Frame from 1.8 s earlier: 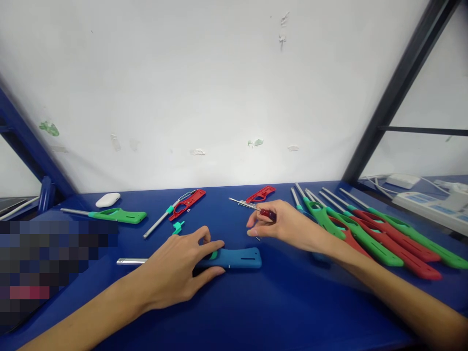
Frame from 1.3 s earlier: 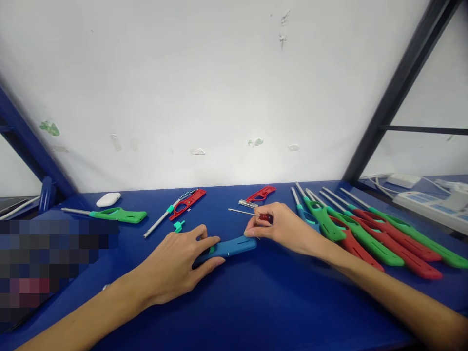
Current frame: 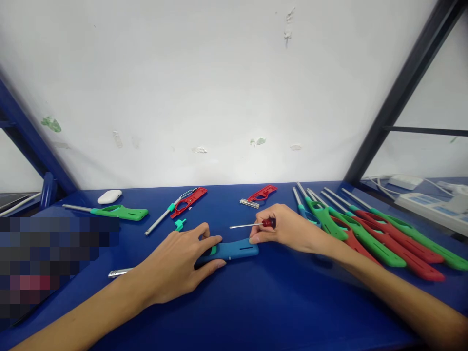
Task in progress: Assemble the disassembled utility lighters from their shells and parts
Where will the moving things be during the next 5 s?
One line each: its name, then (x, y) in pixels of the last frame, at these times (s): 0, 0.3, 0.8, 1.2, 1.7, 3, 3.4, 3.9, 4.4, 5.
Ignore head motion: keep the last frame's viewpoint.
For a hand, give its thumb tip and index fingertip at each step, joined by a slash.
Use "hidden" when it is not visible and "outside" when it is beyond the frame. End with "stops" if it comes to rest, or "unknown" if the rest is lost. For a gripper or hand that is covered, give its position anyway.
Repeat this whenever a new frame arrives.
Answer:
small red-handled screwdriver: (260, 224) (260, 226) (257, 223) (256, 220) (256, 215) (255, 239) (254, 236) (259, 224) (256, 229) (257, 229)
right hand: (244, 242)/(275, 231) (245, 244)/(272, 237) (245, 249)/(267, 240) (246, 247)/(271, 230) (247, 244)/(270, 227) (240, 243)/(267, 249) (255, 241)/(267, 246) (250, 233)/(267, 246) (247, 238)/(264, 250) (241, 241)/(265, 250)

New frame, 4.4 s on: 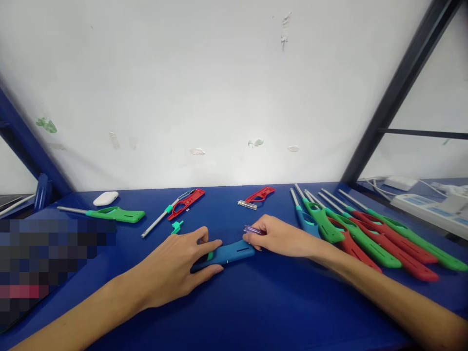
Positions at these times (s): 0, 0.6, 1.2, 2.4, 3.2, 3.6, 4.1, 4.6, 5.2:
right hand: (244, 240)/(262, 252) (239, 242)/(263, 252) (243, 217)/(259, 235) (245, 226)/(262, 236) (239, 244)/(250, 246) (237, 242)/(247, 241) (238, 245)/(248, 243) (238, 244)/(247, 242) (238, 249)/(251, 245)

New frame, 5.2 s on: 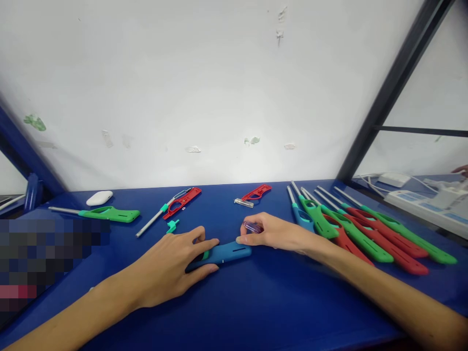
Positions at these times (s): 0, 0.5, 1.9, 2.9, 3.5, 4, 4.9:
small red-handled screwdriver: (252, 227) (251, 227) (254, 211) (253, 211) (253, 209) (251, 212) (250, 214)
right hand: (233, 248)/(247, 243) (234, 245)/(248, 242) (254, 197)/(250, 197) (250, 212)/(245, 210) (256, 196)/(246, 188) (252, 205)/(236, 189) (249, 208)/(241, 195)

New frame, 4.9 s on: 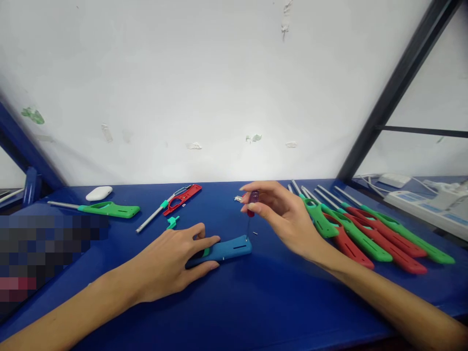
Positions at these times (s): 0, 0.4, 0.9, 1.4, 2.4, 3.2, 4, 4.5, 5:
right hand: (250, 205)/(242, 192) (247, 210)/(241, 197) (249, 206)/(242, 199) (256, 199)/(240, 193) (253, 201)/(247, 198) (247, 211)/(241, 200) (256, 202)/(235, 196) (248, 209)/(232, 192) (244, 217)/(235, 205)

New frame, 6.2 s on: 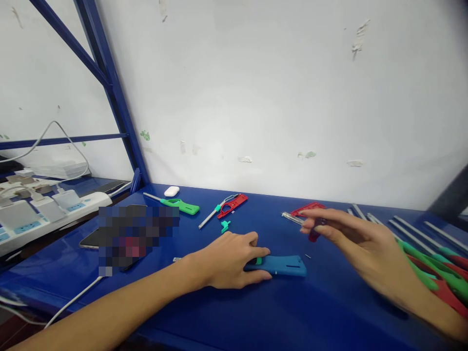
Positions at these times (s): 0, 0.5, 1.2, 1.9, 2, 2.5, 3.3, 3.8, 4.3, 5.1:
blue utility lighter: (264, 264) (262, 261) (263, 263) (264, 264) (264, 264) (263, 264) (261, 261) (261, 260) (265, 252) (266, 271)
small red-handled screwdriver: (312, 237) (355, 224) (328, 228) (321, 228) (322, 229) (324, 230) (363, 242) (362, 260) (403, 276) (403, 276)
left hand: (270, 279)/(272, 254) (269, 275)/(271, 255) (270, 279)/(271, 256) (270, 279)/(272, 256) (270, 280)/(272, 257) (269, 278)/(272, 255) (267, 274)/(272, 254) (266, 269)/(273, 246) (256, 258)/(273, 248) (228, 227)/(223, 217)
right hand: (316, 224)/(301, 215) (308, 229)/(302, 219) (314, 224)/(300, 216) (312, 225)/(295, 208) (312, 223)/(297, 212) (312, 222)/(302, 215) (312, 221)/(311, 220) (305, 231)/(309, 233) (303, 219)/(306, 235) (294, 247)/(302, 254)

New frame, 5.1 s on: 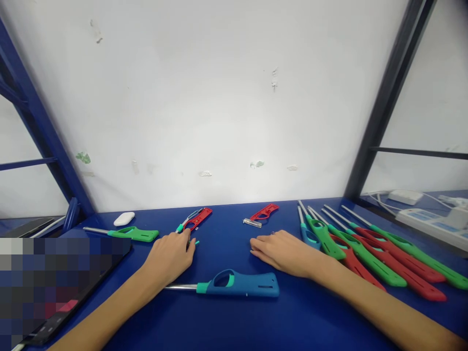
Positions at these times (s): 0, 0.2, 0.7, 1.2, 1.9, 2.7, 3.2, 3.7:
red lighter shell half: (198, 218) (198, 218) (198, 218) (199, 219) (211, 208) (240, 224) (239, 233) (235, 229)
small teal plastic trigger: (195, 243) (198, 245) (210, 246) stops
metal nozzle tube with teal collar and wires: (180, 228) (180, 228) (180, 228) (178, 230) (176, 228) (186, 219) (181, 221) (198, 222)
left hand: (192, 248)/(187, 239) (197, 249)/(193, 239) (207, 248)/(205, 245) (187, 230)/(184, 222) (196, 222)/(192, 221) (195, 230)/(192, 221) (185, 226)/(181, 218) (200, 225)/(204, 215)
right hand: (253, 253)/(261, 258) (250, 252)/(260, 255) (270, 224)/(256, 214) (260, 227)/(255, 218) (261, 223)/(255, 218) (257, 232)/(249, 217) (255, 239)/(247, 226) (254, 234)/(246, 225)

